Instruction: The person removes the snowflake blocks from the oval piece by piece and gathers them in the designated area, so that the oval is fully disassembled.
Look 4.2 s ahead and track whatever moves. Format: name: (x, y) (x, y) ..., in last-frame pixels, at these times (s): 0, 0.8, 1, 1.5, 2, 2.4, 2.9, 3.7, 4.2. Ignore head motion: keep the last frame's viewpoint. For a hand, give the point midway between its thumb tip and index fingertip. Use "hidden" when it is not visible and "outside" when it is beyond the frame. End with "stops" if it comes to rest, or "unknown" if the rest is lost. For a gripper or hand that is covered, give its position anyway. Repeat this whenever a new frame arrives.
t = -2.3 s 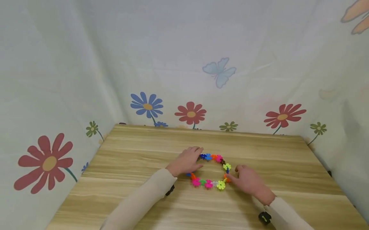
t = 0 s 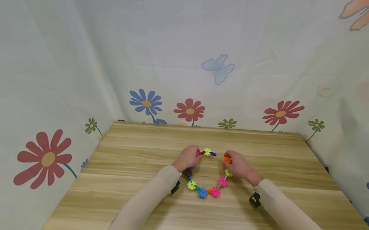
orange snowflake block: (227, 160) (224, 161) (224, 161) (225, 161) (224, 157) (220, 155) (214, 153) (210, 152) (207, 152)
neon yellow snowflake block: hidden hidden hidden hidden (224, 164) (221, 163) (217, 160) (214, 156) (212, 154)
neon yellow snowflake block: (228, 172) (228, 173) (228, 172) (229, 173) (227, 170) (225, 168) (220, 165) (217, 159) (217, 156)
white snowflake block: (225, 178) (225, 178) (226, 177) (226, 178) (226, 175) (224, 173) (220, 170) (218, 167) hidden
left hand: (197, 154) (196, 155) (196, 154) (197, 154) (196, 158) (197, 155) (205, 152) (203, 151) (200, 153)
right hand: (218, 159) (216, 160) (217, 160) (218, 161) (217, 156) (214, 155) (208, 154) (209, 158) (208, 157)

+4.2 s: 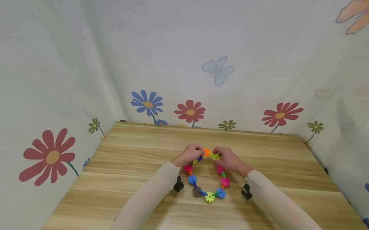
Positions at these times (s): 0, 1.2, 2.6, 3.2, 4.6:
ring of colorful interlocking snowflake blocks: (206, 176) (212, 176) (216, 179) stops
orange snowflake block: (206, 152) (204, 151) (172, 150) (157, 148) (146, 145)
neon yellow snowflake block: (216, 156) (216, 155) (223, 155) stops
left hand: (200, 153) (201, 153) (169, 149) (155, 147) (144, 144)

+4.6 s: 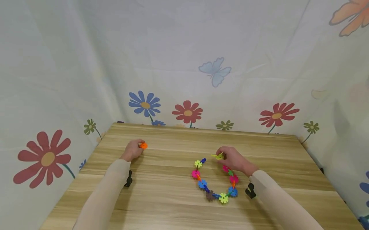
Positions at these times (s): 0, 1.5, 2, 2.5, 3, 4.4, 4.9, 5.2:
neon yellow snowflake block: (215, 156) (213, 155) (211, 155) (210, 156) (210, 156) (207, 155) (204, 152) (197, 151)
neon yellow snowflake block: (221, 156) (219, 155) (217, 155) stops
left hand: (142, 145) (180, 148) (197, 153) (204, 156) (204, 155) (205, 156) (201, 153) (194, 152)

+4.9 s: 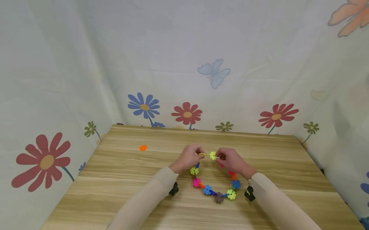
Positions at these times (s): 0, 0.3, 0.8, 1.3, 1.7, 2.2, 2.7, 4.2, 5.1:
neon yellow snowflake block: (203, 154) (196, 153) (176, 151) (162, 151) (155, 152) stops
left hand: (201, 155) (194, 154) (174, 150) (160, 150) (153, 151) (151, 148) (153, 148) (203, 156) (201, 156)

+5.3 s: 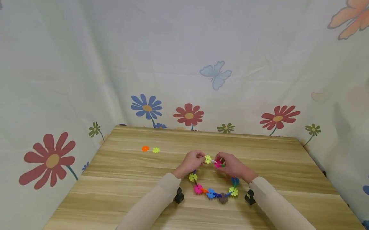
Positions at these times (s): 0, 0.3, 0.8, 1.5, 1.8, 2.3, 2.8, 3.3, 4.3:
neon yellow snowflake block: (208, 159) (206, 160) (205, 160) (196, 153) (181, 151) (168, 153) stops
left hand: (202, 157) (202, 157) (202, 159) (193, 152) (179, 150) (166, 152) (165, 151) (171, 150) (203, 160)

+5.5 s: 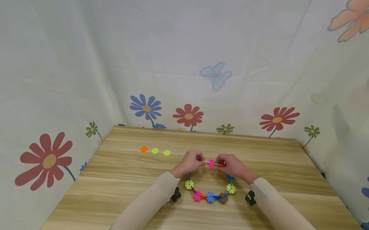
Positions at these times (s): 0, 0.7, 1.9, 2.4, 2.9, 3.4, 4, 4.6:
white snowflake block: (206, 162) (205, 162) (196, 157) (182, 154) (165, 157) (147, 161) (141, 161) hidden
left hand: (201, 162) (203, 162) (194, 156) (181, 153) (164, 156) (147, 161) (140, 162) (151, 156)

